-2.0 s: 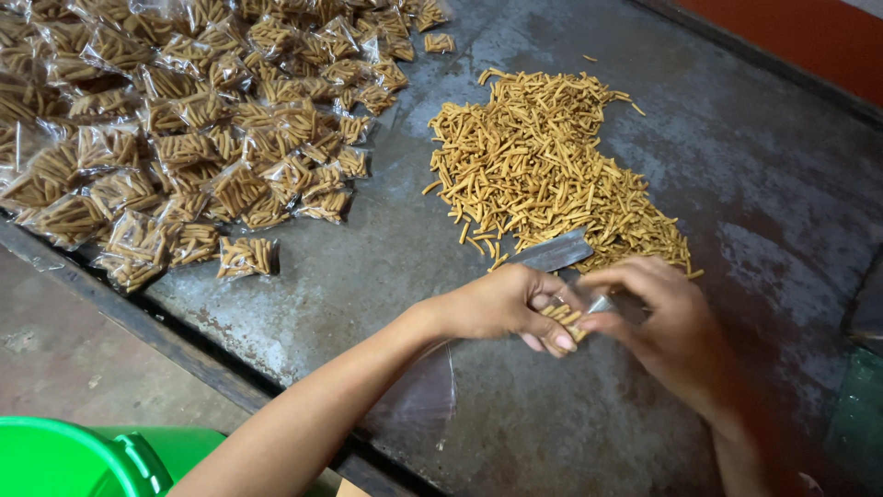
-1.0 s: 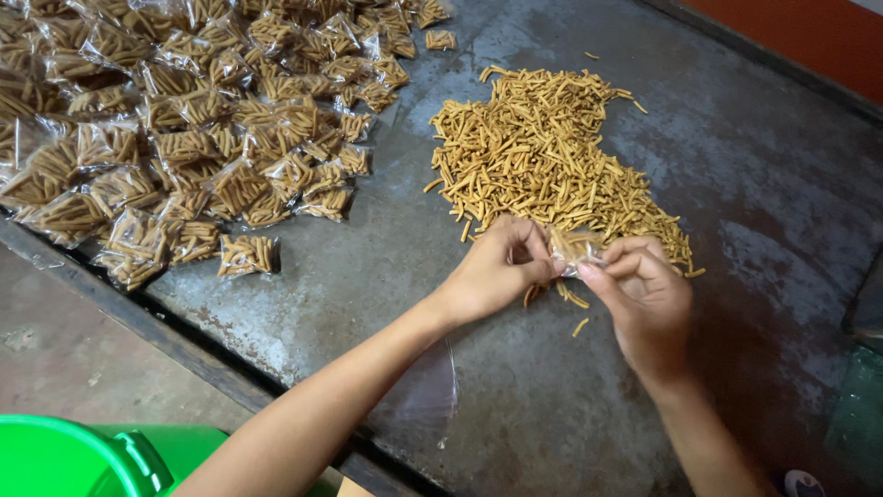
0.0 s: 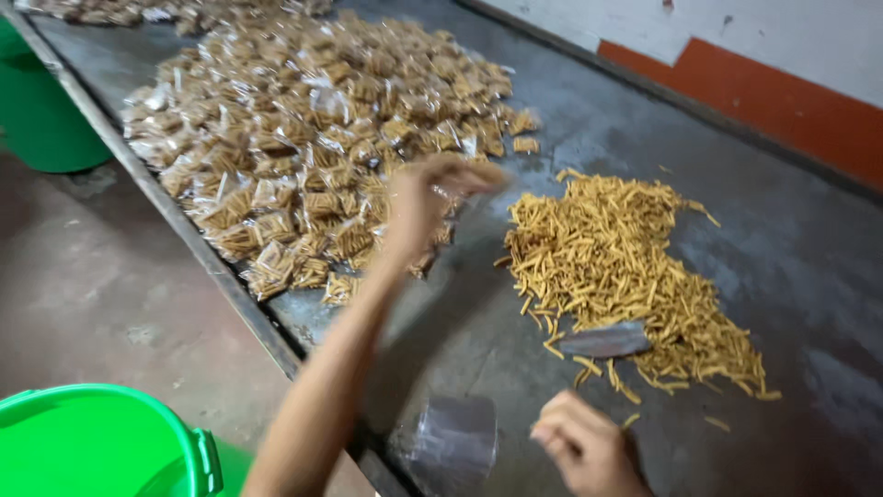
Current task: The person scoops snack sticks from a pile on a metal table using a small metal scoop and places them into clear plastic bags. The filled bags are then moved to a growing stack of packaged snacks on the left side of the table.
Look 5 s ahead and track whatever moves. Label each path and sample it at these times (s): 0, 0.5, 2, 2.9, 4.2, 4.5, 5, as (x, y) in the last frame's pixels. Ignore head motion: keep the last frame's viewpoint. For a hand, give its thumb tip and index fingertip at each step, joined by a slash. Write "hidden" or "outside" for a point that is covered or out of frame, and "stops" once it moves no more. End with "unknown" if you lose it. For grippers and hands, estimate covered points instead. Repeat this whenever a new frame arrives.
small metal scoop: (604, 340) (604, 340) (635, 322) (635, 320) (648, 343) (646, 318) hidden
clear plastic snack bag: (469, 181) (385, 178) hidden hidden hidden hidden hidden
clear plastic snack bag: hidden hidden (544, 319) (551, 320) (585, 367) (585, 355) (583, 380)
left hand: (437, 203)/(488, 179) (353, 202)/(396, 186) (547, 303)/(543, 308) (557, 310)/(557, 303) (583, 396)/(598, 366) (589, 372)/(594, 357) (601, 389)/(580, 383)
right hand: (540, 428)/(545, 443) (568, 399)/(560, 395) (655, 345)/(653, 343) (664, 345)/(667, 343) (668, 345)/(661, 349) (676, 340)/(674, 330) (599, 376)/(594, 358)

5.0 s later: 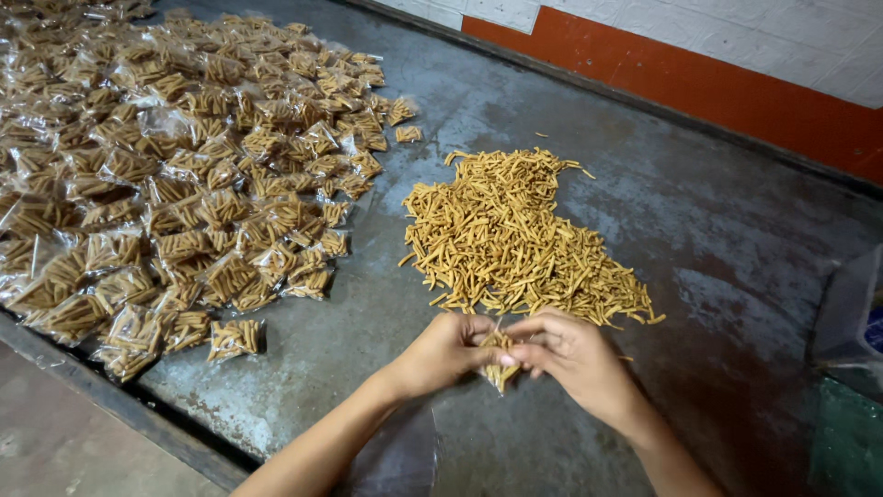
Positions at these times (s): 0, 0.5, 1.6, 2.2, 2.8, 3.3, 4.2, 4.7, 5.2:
clear plastic snack bag: (499, 359) (502, 382) (503, 382) (505, 389) (511, 383) (523, 381) (511, 376) (526, 387) (508, 353)
left hand: (516, 363)/(497, 362) (516, 394)/(516, 381) (520, 391)/(520, 386) (522, 407)/(522, 395) (528, 396)/(544, 366) (526, 417)/(553, 379) (526, 392)/(533, 382) (480, 327)/(532, 315) (508, 335)/(499, 334)
right hand: (512, 351)/(505, 335) (516, 363)/(502, 354) (526, 370)/(517, 360) (514, 379)/(510, 373) (519, 375)/(515, 369) (548, 347)/(545, 323) (525, 366)/(521, 355) (531, 365)/(541, 368) (517, 341)/(523, 344)

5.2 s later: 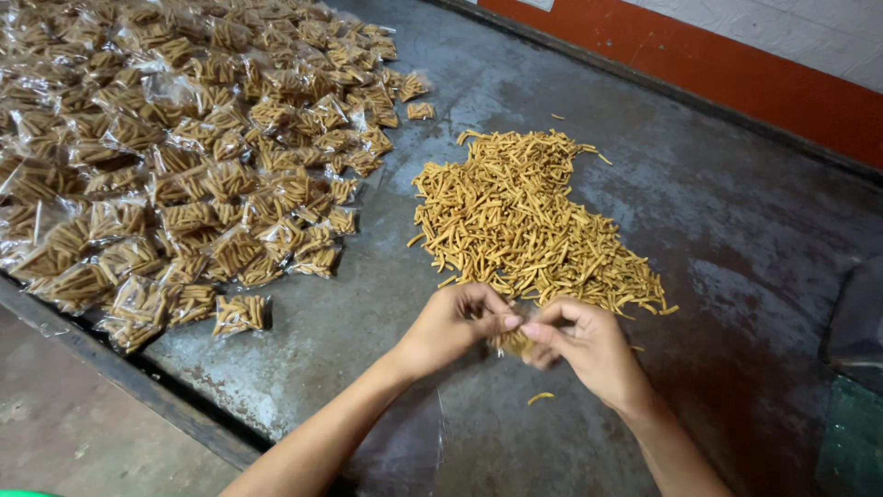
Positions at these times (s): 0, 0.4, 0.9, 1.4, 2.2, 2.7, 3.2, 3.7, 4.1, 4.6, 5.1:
small metal scoop: (517, 323) (517, 323) (517, 323) (537, 312) (559, 300) (539, 294) (521, 294) (508, 311) (539, 301) (417, 361) (532, 304)
clear plastic snack bag: (516, 341) (521, 323) (347, 187) hidden hidden hidden hidden hidden hidden hidden hidden
clear plastic snack bag: hidden hidden hidden hidden (401, 409) (442, 288) (444, 282) (473, 319) (488, 350) (382, 223) (438, 265)
left hand: (517, 323)/(507, 322) (492, 334)/(531, 300) (359, 179)/(375, 190) (168, 137)/(152, 121) (406, 385)/(401, 351) (439, 288)/(437, 290) (440, 272)/(444, 290) (476, 318)/(480, 317) (480, 362)/(498, 339) (391, 233)/(381, 204) (445, 278)/(448, 244)
right hand: (526, 329)/(532, 333) (535, 316)/(560, 337) (499, 340)/(495, 346) (493, 339)/(493, 336) (592, 312)/(589, 305) (553, 311)/(554, 310) (549, 306)/(551, 307) (521, 325)/(518, 326) (574, 304)/(558, 298) (452, 367)/(446, 357) (556, 313)/(554, 304)

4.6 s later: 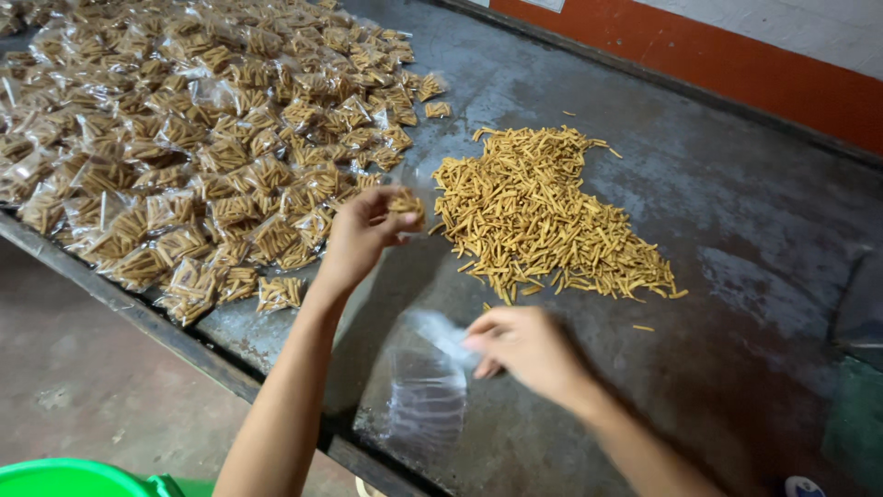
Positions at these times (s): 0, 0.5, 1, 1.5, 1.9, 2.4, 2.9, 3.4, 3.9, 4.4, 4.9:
small metal scoop: (441, 335) (548, 287) (576, 282) (595, 266) (611, 243) (555, 274) (571, 258) (584, 277) (599, 296) stops
clear plastic snack bag: (407, 210) (460, 249) (481, 266) (480, 275) (503, 305) (501, 313) (503, 308) (508, 318) (507, 320) (534, 317) (517, 298)
left hand: (416, 219)/(406, 193) (466, 259)/(468, 229) (484, 282)/(490, 246) (478, 289)/(487, 252) (503, 317)/(513, 294) (508, 326)/(521, 293) (504, 323)/(516, 294) (516, 331)/(527, 292) (515, 333)/(528, 290) (488, 253)/(526, 255) (513, 294)/(510, 287)
right hand: (473, 342)/(467, 334) (571, 296)/(569, 288) (598, 292)/(597, 290) (625, 273)/(623, 273) (647, 248)/(646, 245) (587, 268)/(583, 275) (600, 267)/(599, 270) (528, 306)/(519, 295) (518, 325)/(508, 306) (540, 298)/(540, 307) (525, 292)/(527, 293)

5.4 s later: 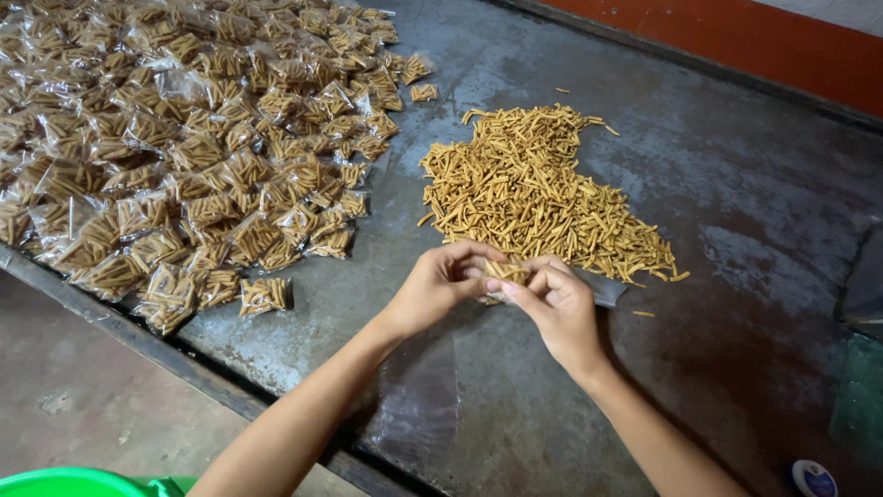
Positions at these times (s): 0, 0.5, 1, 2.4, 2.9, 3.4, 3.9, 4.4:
small metal scoop: (602, 289) (602, 289) (602, 289) (545, 262) (542, 253) (553, 244) (540, 268) (573, 247)
clear plastic snack bag: (506, 275) (510, 285) (174, 109) hidden hidden hidden hidden hidden
clear plastic snack bag: hidden hidden hidden (451, 269) (467, 253) (489, 264) (496, 291) (506, 293)
left hand: (502, 285)/(505, 257) (498, 285)/(505, 268) (211, 115)/(169, 124) (465, 270)/(465, 246) (469, 271)/(470, 242) (476, 261)/(477, 268) (497, 292)/(501, 283) (511, 315)/(515, 298)
right hand: (508, 286)/(525, 302) (520, 275)/(520, 289) (487, 300)/(492, 323) (554, 274)/(556, 273) (560, 267)/(557, 268) (579, 256)/(578, 253) (543, 278)/(533, 278) (598, 250)/(588, 244)

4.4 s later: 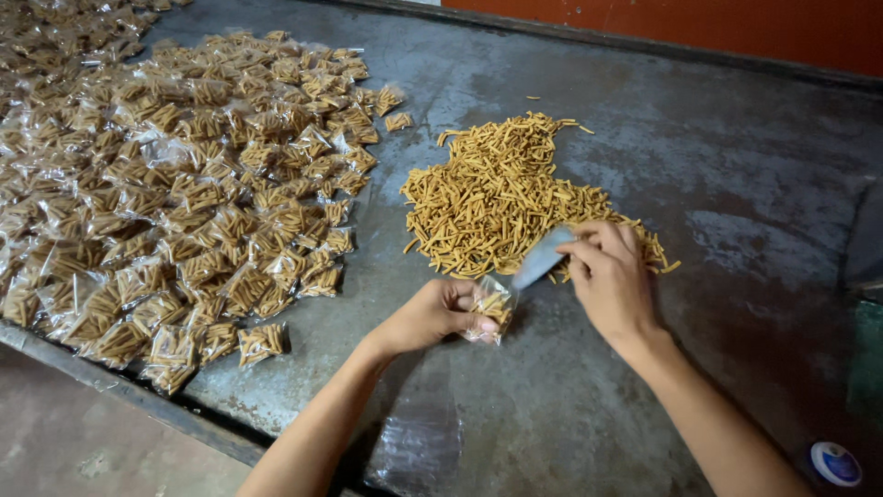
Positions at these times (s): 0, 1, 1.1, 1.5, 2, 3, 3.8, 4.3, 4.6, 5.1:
small metal scoop: (544, 257) hidden hidden hidden hidden hidden hidden (544, 306) (544, 306) (548, 284)
clear plastic snack bag: (491, 308) (506, 326) (508, 323) (519, 332) (504, 323) (499, 266) (505, 289) (170, 200) hidden hidden
left hand: (497, 329)/(502, 312) (515, 344)/(526, 323) (513, 345)/(524, 314) (493, 317)/(515, 299) (508, 340)/(510, 320) (489, 288)/(483, 278) (482, 288)/(486, 274) (251, 216)/(199, 198) (346, 278)/(363, 293) (386, 262)/(391, 225)
right hand: (573, 255)/(562, 250) (503, 303)/(503, 309) (507, 303)/(511, 311) (516, 303)/(518, 313) (506, 292)/(498, 291) (509, 284)/(522, 288) (523, 284)/(507, 293) (463, 339)/(471, 369) (471, 325)/(482, 337) (566, 300)/(571, 291)

